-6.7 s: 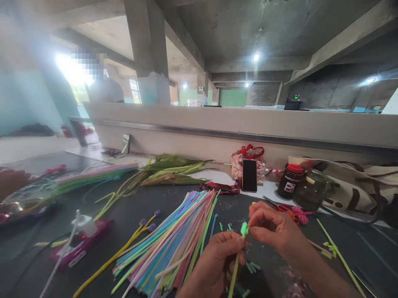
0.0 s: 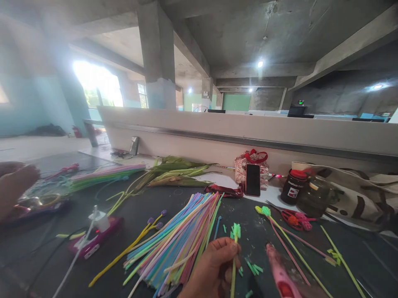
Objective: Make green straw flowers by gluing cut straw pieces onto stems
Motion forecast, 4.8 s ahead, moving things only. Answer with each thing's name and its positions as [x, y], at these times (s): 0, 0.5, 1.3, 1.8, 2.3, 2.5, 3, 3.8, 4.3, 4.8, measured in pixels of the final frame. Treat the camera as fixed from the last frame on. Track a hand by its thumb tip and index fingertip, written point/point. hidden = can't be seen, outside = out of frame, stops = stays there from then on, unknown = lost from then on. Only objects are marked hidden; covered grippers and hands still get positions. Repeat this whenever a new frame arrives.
green straw flower on a yellow-green stem: [234, 262] [243, 271] [254, 279] [246, 273] [231, 268] [231, 269] [232, 268] [237, 268] stops
short green straw piece: hidden hidden hidden hidden [258, 267] [258, 267] [257, 257] [255, 239] [246, 240] [244, 239]
left hand: [237, 244]/[234, 253] [247, 258]/[244, 268] [258, 273]/[254, 279] [251, 262]/[247, 271] [236, 246]/[231, 253] [237, 247]/[232, 253] [239, 248]/[234, 254] [244, 251]/[240, 260] stops

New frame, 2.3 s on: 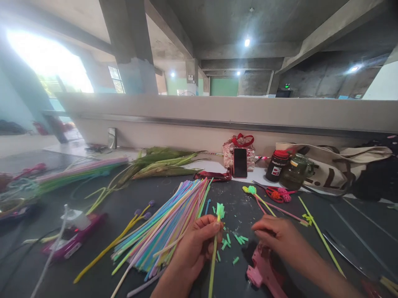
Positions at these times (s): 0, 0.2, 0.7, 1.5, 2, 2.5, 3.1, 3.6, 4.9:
green straw flower on a yellow-green stem: [216, 244] [216, 245] [217, 244] [221, 243] [222, 244] [222, 243] [222, 242] [222, 238] [227, 237]
short green straw piece: [244, 238] [244, 238] [242, 231] [237, 216] [229, 218] [228, 217] [226, 216] hidden hidden
left hand: [221, 224]/[216, 231] [222, 225]/[218, 231] [223, 226]/[219, 232] [228, 228]/[224, 236] [228, 228]/[224, 236] [229, 228]/[225, 236] [230, 229]/[225, 237] [225, 226]/[222, 235] [228, 243]/[225, 243]
right hand: [258, 232]/[253, 237] [249, 235]/[244, 242] [243, 234]/[240, 239] [239, 214]/[240, 215] [233, 216]/[237, 222] [233, 217]/[234, 222] [232, 215]/[233, 219] [235, 206]/[228, 204] [227, 235]/[223, 229]

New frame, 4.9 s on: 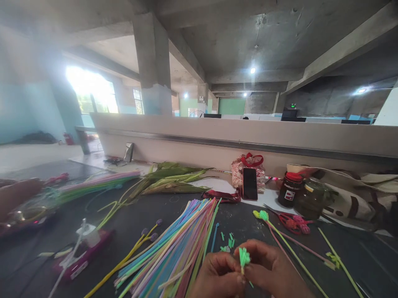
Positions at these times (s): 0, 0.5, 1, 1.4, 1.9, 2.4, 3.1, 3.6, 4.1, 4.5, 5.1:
green straw flower on a yellow-green stem: [243, 273] [243, 274] [241, 275] [243, 276] [242, 274] [240, 272] [241, 272] [242, 271] [241, 270] [238, 269] [229, 278]
left hand: [244, 280]/[240, 280] [244, 278]/[240, 279] [241, 277]/[238, 284] [242, 279]/[239, 284] [243, 276]/[240, 282] [242, 271]/[239, 281] [243, 268]/[241, 282] [243, 269]/[241, 283] [241, 265]/[239, 280] [241, 272]/[235, 276] [242, 265]/[231, 268]
right hand: [243, 271]/[238, 262] [242, 267]/[238, 261] [260, 276]/[240, 247] [250, 280]/[243, 258] [252, 281]/[238, 243] [248, 277]/[238, 253] [243, 272]/[241, 265] [243, 272]/[241, 264] [242, 266]/[239, 256] [248, 252]/[241, 239] [241, 265]/[238, 259]

